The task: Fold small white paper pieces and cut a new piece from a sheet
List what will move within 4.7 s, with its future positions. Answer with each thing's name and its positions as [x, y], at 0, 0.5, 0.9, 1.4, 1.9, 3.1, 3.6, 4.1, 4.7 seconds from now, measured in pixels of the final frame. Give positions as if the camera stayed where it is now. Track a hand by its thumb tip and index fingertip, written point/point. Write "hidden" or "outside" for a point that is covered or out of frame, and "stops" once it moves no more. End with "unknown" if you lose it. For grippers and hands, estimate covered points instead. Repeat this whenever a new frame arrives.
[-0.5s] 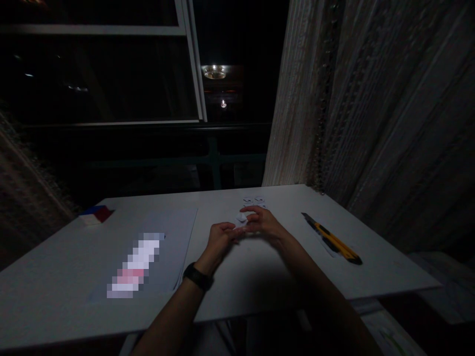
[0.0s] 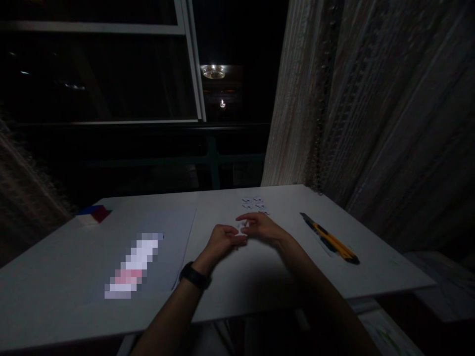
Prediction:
small folded white paper piece: [242, 227] [241, 225] [241, 224] [241, 233] [241, 233] [240, 229] [237, 220] [231, 225] [228, 223]
left hand: [248, 239]/[240, 239] [247, 233]/[239, 232] [243, 230]/[239, 231] [242, 236]/[237, 237] [241, 236]/[236, 234] [238, 227]/[235, 227] [235, 221]/[230, 216] [231, 220]/[232, 224] [232, 223]/[229, 220]
right hand: [243, 233]/[237, 221] [242, 224]/[241, 218] [240, 224]/[241, 220] [241, 232]/[243, 230] [240, 230]/[242, 229] [239, 227]/[243, 228] [241, 219]/[241, 219] [239, 228]/[231, 221] [241, 226]/[232, 227]

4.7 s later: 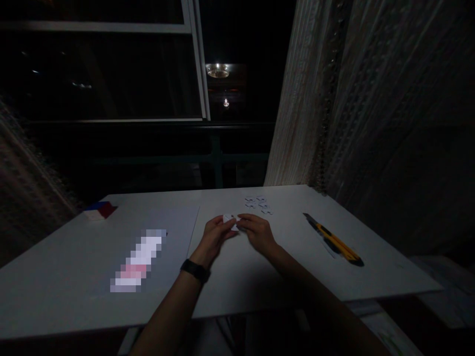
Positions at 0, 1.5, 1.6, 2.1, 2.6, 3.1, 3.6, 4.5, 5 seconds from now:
small folded white paper piece: [231, 222] [238, 230] [238, 230] [240, 234] [242, 235] [242, 234] stops
left hand: [235, 221]/[232, 218] [239, 226]/[237, 223] [239, 227]/[237, 223] [241, 231]/[238, 225] [244, 232]/[240, 226] [245, 234]/[240, 226] [243, 230]/[238, 226] [242, 228]/[237, 222] [245, 229]/[239, 226]
right hand: [244, 225]/[235, 225] [245, 223]/[240, 222] [245, 224]/[240, 223] [243, 227]/[242, 227] [244, 228]/[244, 228] [243, 225]/[242, 227] [242, 225]/[241, 226] [242, 220]/[243, 219] [242, 222]/[242, 225]

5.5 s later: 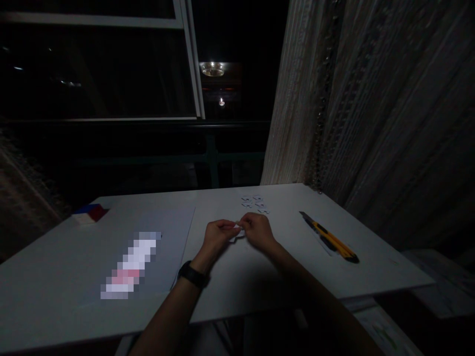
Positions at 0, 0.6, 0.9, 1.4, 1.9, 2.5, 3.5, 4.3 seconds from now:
left hand: [242, 231]/[236, 227] [241, 230]/[234, 228] [237, 226]/[230, 223] [236, 224]/[229, 218] [237, 223]/[232, 219] [237, 223]/[232, 218] [240, 229]/[236, 218] [203, 222]/[192, 212]
right hand: [241, 223]/[239, 226] [238, 221]/[238, 225] [236, 221]/[236, 225] [234, 234]/[235, 223] [236, 226]/[237, 221] [238, 225]/[235, 221] [237, 221]/[238, 222] [241, 218]/[244, 221]

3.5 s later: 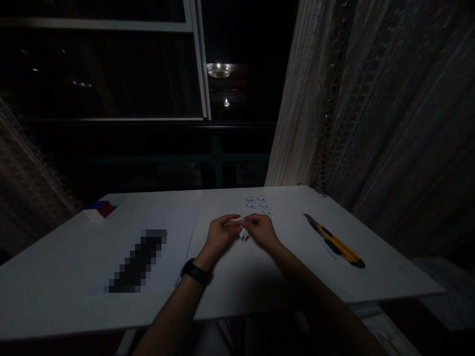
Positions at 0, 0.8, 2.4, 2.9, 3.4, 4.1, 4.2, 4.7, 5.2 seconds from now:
left hand: [244, 229]/[240, 218] [207, 221]/[197, 211] [253, 227]/[247, 225] [253, 224]/[252, 228] [254, 227]/[250, 234] [252, 233]/[245, 234] [252, 232]/[243, 233] [246, 220]/[238, 225] [250, 220]/[246, 222]

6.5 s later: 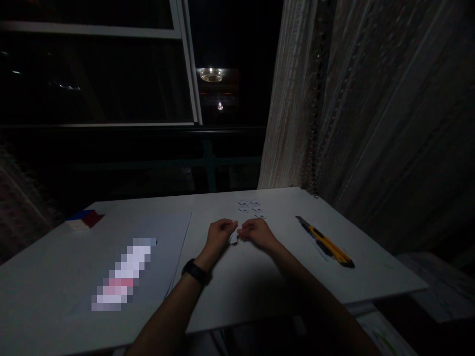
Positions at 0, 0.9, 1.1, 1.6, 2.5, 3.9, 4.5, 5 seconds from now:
small folded white paper piece: [235, 235] [234, 237] [235, 236] [234, 235] [237, 230] [235, 225] [237, 227] [238, 229]
left hand: [240, 224]/[236, 225] [239, 226]/[234, 228] [239, 225]/[236, 227] [235, 223]/[233, 229] [239, 222]/[237, 231] [240, 231]/[239, 225] [242, 234]/[241, 227] [243, 226]/[243, 229]
right hand: [236, 230]/[241, 233] [237, 232]/[240, 232] [237, 231]/[240, 232] [236, 232]/[239, 233] [237, 230]/[240, 226] [242, 226]/[243, 227] [246, 230]/[244, 233] [247, 230]/[243, 234]

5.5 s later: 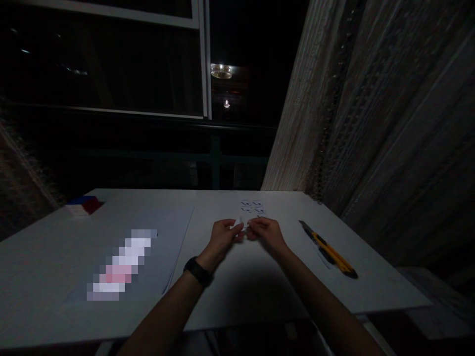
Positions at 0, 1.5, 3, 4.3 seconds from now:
right hand: [249, 223]/[248, 226] [247, 225]/[247, 234] [248, 224]/[250, 234] [240, 236]/[245, 243]

